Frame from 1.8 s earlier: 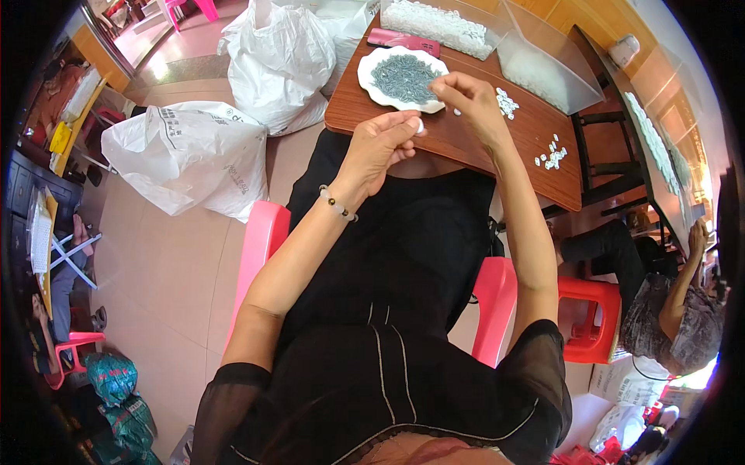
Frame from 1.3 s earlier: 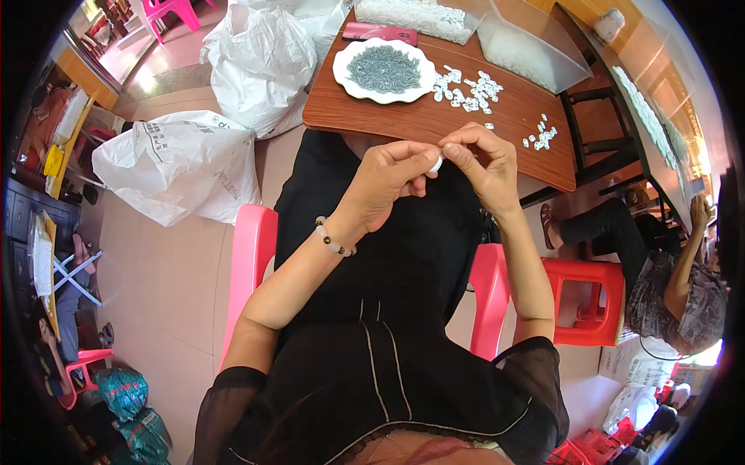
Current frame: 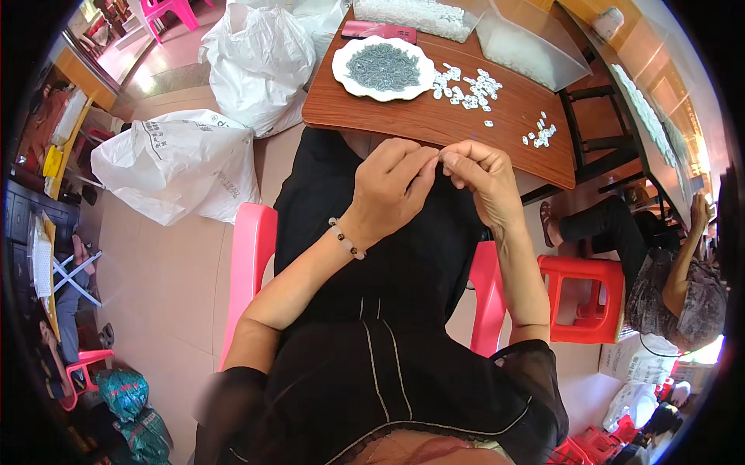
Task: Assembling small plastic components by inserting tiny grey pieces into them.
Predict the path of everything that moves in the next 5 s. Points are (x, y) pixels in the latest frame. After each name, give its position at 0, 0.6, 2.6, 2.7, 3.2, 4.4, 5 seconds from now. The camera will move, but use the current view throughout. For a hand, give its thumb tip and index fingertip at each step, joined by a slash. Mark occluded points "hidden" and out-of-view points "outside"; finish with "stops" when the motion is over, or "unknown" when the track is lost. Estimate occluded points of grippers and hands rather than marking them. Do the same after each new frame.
white rounded plastic shell: hidden hidden (420, 175) (421, 177) (425, 183) (429, 191) hidden
left hand: (429, 163)/(431, 153) (430, 162)/(433, 152) (424, 162)/(428, 166) (425, 163)/(429, 167) (427, 167)/(432, 171) (436, 177)/(437, 177) (436, 181)/(438, 181)
right hand: (450, 157)/(442, 157) (447, 156)/(440, 157) (438, 170)/(440, 163) (439, 169)/(442, 163) (445, 172)/(441, 167) (460, 174)/(455, 174) (457, 178)/(455, 178)

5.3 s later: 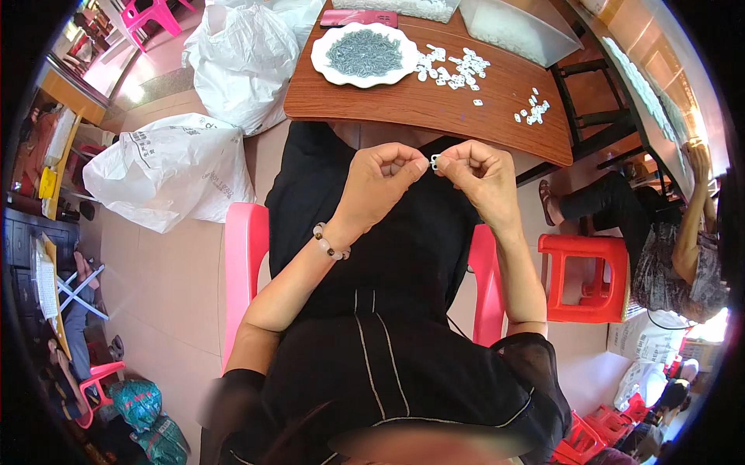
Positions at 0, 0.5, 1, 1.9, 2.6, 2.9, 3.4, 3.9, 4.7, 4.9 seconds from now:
white rounded plastic shell: hidden hidden hidden (416, 153) (419, 158) (418, 158) (422, 160) (428, 163) (421, 160) (420, 159)
tiny grey pin: hidden hidden hidden (432, 157) (435, 158) (435, 159) (434, 161) (428, 164) (420, 169) (419, 171)
left hand: (425, 166)/(426, 166) (422, 168)/(420, 168) (423, 163)/(425, 162) (408, 151)/(418, 143) (410, 153)/(420, 148) (412, 152)/(423, 148) (414, 156)/(424, 151) (417, 160)/(426, 154) (421, 168)/(430, 170) (413, 156)/(422, 155)
right hand: (443, 163)/(443, 163) (437, 164)/(438, 167) (442, 160)/(440, 161) (451, 155)/(445, 158) (454, 157)/(448, 159) (455, 159)/(446, 160) (454, 160)/(446, 162) (454, 160)/(444, 163) (439, 168)/(431, 170) (437, 169)/(429, 171)

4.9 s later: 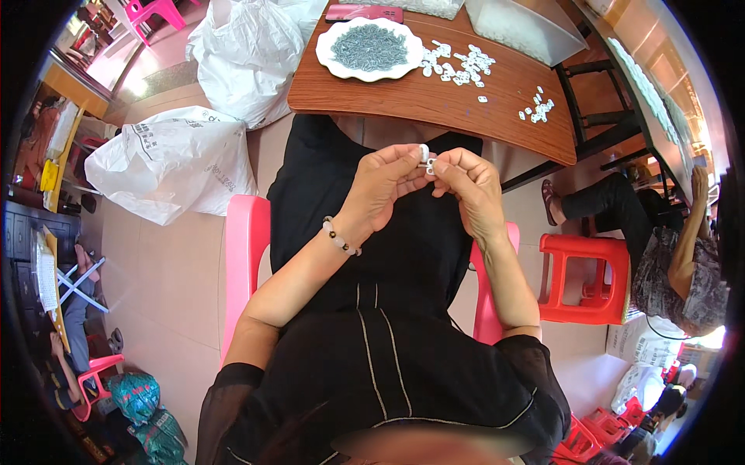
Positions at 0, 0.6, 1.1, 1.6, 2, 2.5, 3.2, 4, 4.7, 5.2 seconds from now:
white rounded plastic shell: (424, 153) (428, 153) (429, 153) (429, 154) (430, 156) (431, 156) (438, 160) (441, 167) stops
white plastic insert with holes: (431, 167) (445, 158) (445, 157) (445, 157) (444, 157) (438, 160) (442, 166) (445, 171) (452, 175) (451, 174)
tiny grey pin: (423, 165) (438, 156) (439, 156) hidden hidden hidden hidden hidden hidden hidden
left hand: (417, 150)/(426, 150) (418, 151)/(428, 151) (420, 153)/(427, 151) (421, 153)/(427, 151) (423, 154)/(427, 151) (426, 157)/(430, 153) (425, 156)/(434, 157) (431, 162)/(437, 166) (432, 162)/(442, 170) (431, 159)/(442, 170)
right hand: (441, 164)/(433, 166) (455, 159)/(451, 160) (453, 158)/(450, 160) (452, 159)/(450, 160) (451, 159)/(449, 161) (444, 160)/(445, 162) (450, 165)/(444, 155) (443, 178)/(434, 145) (446, 183)/(437, 154) (445, 184)/(440, 157)

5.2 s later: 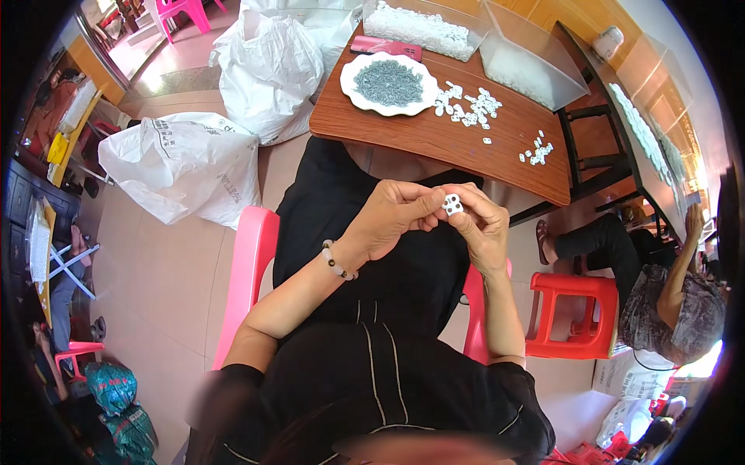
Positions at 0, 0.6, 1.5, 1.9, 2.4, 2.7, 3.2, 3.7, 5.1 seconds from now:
left hand: (437, 193)/(446, 203) (439, 194)/(445, 201) (440, 196)/(444, 202) (442, 200)/(448, 205) (441, 201)/(448, 206) (440, 201)/(447, 202) (442, 203)/(449, 206) (452, 206)/(455, 214) (440, 196)/(446, 202)
right hand: (448, 215)/(445, 191) (447, 216)/(445, 184) (446, 214)/(442, 187) (445, 219)/(441, 179) (449, 215)/(433, 187) (448, 214)/(432, 186) (450, 213)/(435, 189) (458, 201)/(439, 194) (461, 197)/(437, 174)

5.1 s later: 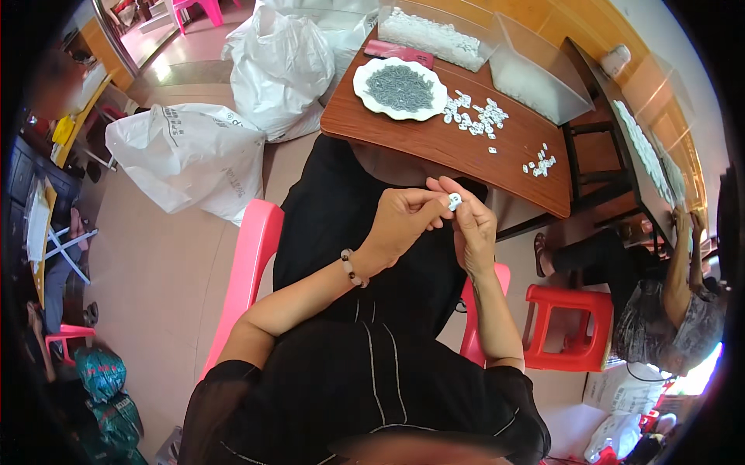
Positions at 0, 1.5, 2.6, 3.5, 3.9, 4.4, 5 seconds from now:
left hand: (447, 201)/(452, 207) (439, 200)/(444, 211) (434, 190)/(442, 203) (428, 194)/(435, 205) (436, 205)/(442, 214) (434, 203)/(440, 213) (431, 201)/(437, 210)
right hand: (467, 203)/(445, 180) (467, 199)/(439, 185) (455, 191)/(441, 177) (524, 59)/(518, 60) (492, 123)/(490, 119) (480, 132)/(479, 125) (473, 131)/(477, 125)

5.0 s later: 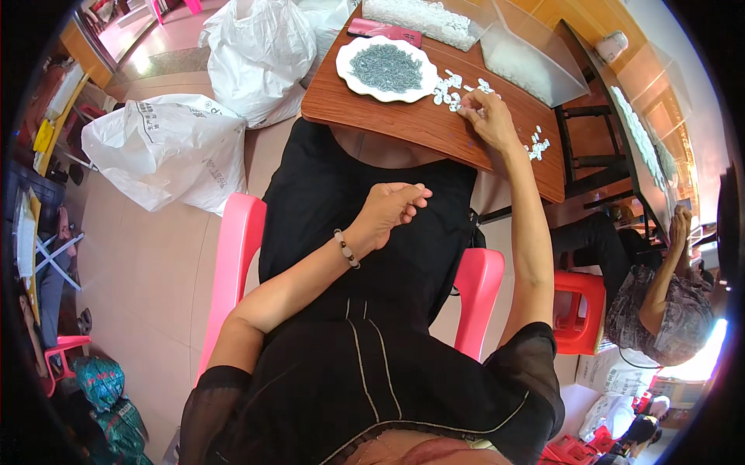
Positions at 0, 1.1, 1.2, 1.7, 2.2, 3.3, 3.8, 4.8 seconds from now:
small white plastic piece: (462, 108) (432, 174) (432, 175) (431, 176) (429, 180) hidden hidden hidden
left hand: (421, 186)/(428, 195) (426, 174)/(429, 178) (426, 176)/(430, 180) (428, 181)/(428, 182) (427, 181)/(428, 187) (425, 182)/(423, 189) (417, 173)/(421, 176) (433, 192)/(432, 201)
right hand: (463, 112)/(468, 106) (441, 173)/(439, 168) (442, 174)/(440, 168) (439, 177)/(438, 174) (436, 182)/(432, 172) (476, 112)/(479, 112) (468, 132)/(471, 131) (443, 197)/(448, 192)

